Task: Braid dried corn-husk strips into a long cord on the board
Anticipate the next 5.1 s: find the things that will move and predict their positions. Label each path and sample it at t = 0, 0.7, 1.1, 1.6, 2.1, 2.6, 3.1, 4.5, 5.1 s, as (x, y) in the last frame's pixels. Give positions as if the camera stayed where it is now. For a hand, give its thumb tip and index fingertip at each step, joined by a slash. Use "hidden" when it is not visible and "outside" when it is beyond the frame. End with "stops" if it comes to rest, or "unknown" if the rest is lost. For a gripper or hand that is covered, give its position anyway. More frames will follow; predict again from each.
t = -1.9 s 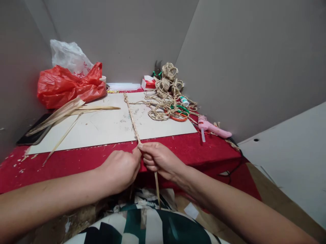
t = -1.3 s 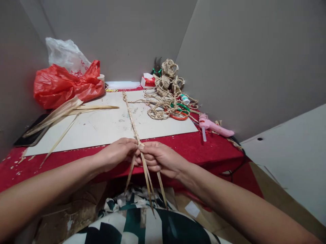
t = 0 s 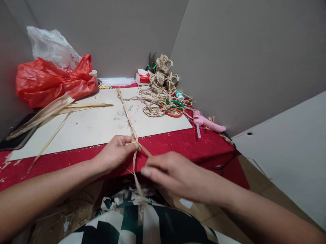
braided corn-husk cord: (128, 119) (127, 119) (126, 120) (128, 119) (128, 117) (128, 117) (127, 116) (119, 115) (103, 101)
left hand: (144, 145)/(138, 153) (135, 147)/(131, 156) (125, 163)/(129, 159) (129, 134)/(131, 140) (140, 144)/(139, 151) (136, 144)/(136, 150) (139, 138)/(136, 148) (120, 126)/(118, 135) (92, 107)/(92, 110)
right hand: (144, 165)/(153, 175) (133, 143)/(140, 154) (131, 145)/(134, 156) (140, 145)/(144, 151) (139, 145)/(143, 153) (138, 145)/(140, 154) (136, 145)/(139, 154) (113, 87)/(115, 87) (108, 88)/(112, 93)

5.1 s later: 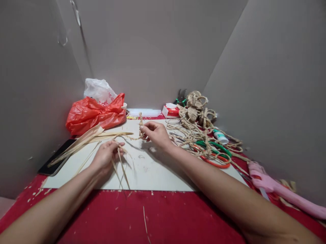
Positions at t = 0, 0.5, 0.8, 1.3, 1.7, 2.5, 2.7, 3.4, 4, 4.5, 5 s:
braided corn-husk cord: (133, 138) (142, 140) (141, 143) (140, 144) (138, 147) (141, 150) (145, 151) (139, 149) (144, 149) (144, 151) (135, 146)
left hand: (122, 144)/(121, 147) (140, 136)/(138, 141) (139, 138)/(136, 144) (139, 138)/(136, 143) (135, 139)/(133, 145) (135, 141)/(134, 145) (138, 142)/(135, 147) (134, 141)/(132, 145) stops
right hand: (140, 126)/(142, 130) (143, 134)/(146, 144) (142, 138)/(143, 143) (142, 137)/(145, 144) (138, 141)/(139, 142) (137, 142)/(142, 148) (139, 138)/(145, 145) (138, 143)/(139, 142) (139, 141)/(141, 143) (138, 141)/(140, 143) (139, 149)/(139, 149)

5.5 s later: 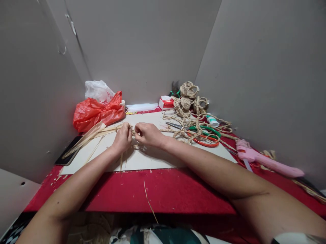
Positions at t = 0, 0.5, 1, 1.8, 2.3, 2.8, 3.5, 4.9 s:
braided corn-husk cord: (133, 135) (133, 132) (129, 129) (160, 103) (153, 126) (134, 125) (136, 120) (142, 126)
left hand: (130, 131)/(130, 132) (128, 129)/(127, 130) (123, 126)/(122, 127) (116, 125)/(114, 125) (122, 128)/(119, 128) (132, 131)/(128, 131) (133, 130)/(134, 131) (137, 139)/(139, 140)
right hand: (137, 135)/(136, 134) (135, 134)/(136, 130) (137, 131)/(134, 132) (235, 68)/(246, 59) (201, 76)/(201, 75) (142, 125)/(142, 126) (143, 118)/(146, 120) (144, 131)/(144, 131)

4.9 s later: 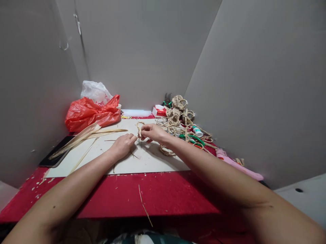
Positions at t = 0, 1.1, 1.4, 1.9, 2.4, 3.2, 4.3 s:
braided corn-husk cord: (139, 130) (142, 129) (139, 124) (137, 121) stops
left hand: (133, 143)/(135, 143) (139, 144)/(138, 147) (138, 131)/(137, 132) (137, 126)/(135, 126) stops
right hand: (141, 135)/(141, 135) (141, 121)/(142, 122) (136, 118)/(138, 120) (136, 118)/(137, 120) (138, 119)/(139, 120) (135, 126)/(135, 128) (136, 125)/(140, 128)

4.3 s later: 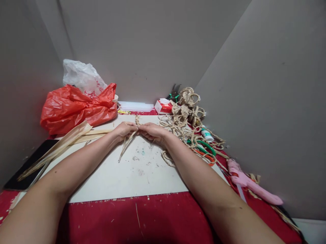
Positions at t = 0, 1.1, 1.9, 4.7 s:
thin dried corn-husk strip: (82, 149) (82, 149) (82, 149) (140, 127)
left hand: (140, 130)/(138, 130) (137, 128)/(131, 131) (142, 142)/(144, 142) unknown
right hand: (136, 127)/(141, 132) (138, 131)/(141, 136) (140, 129)/(141, 131) (118, 106)/(120, 102)

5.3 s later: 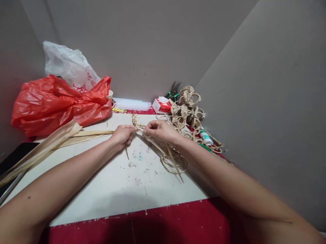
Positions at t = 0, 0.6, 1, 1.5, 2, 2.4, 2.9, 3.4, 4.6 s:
thin dried corn-husk strip: (169, 150) (167, 150) (172, 149) (160, 156) (156, 161) (133, 169) (132, 171) (134, 173) (110, 166)
left hand: (138, 130)/(136, 130) (140, 129)/(139, 132) (139, 130)/(138, 133) (138, 132)/(138, 133) (139, 131)/(136, 133) (137, 133)/(136, 133) (136, 133)/(135, 132) (134, 135)/(133, 139) (140, 136)/(140, 137)
right hand: (144, 132)/(147, 133) (145, 134)/(149, 132) (142, 130)/(144, 132) (140, 132)/(142, 138) (138, 135)/(138, 136) (139, 124)/(144, 132) (134, 130)/(139, 136) (135, 133)/(139, 137) (138, 132)/(143, 135)

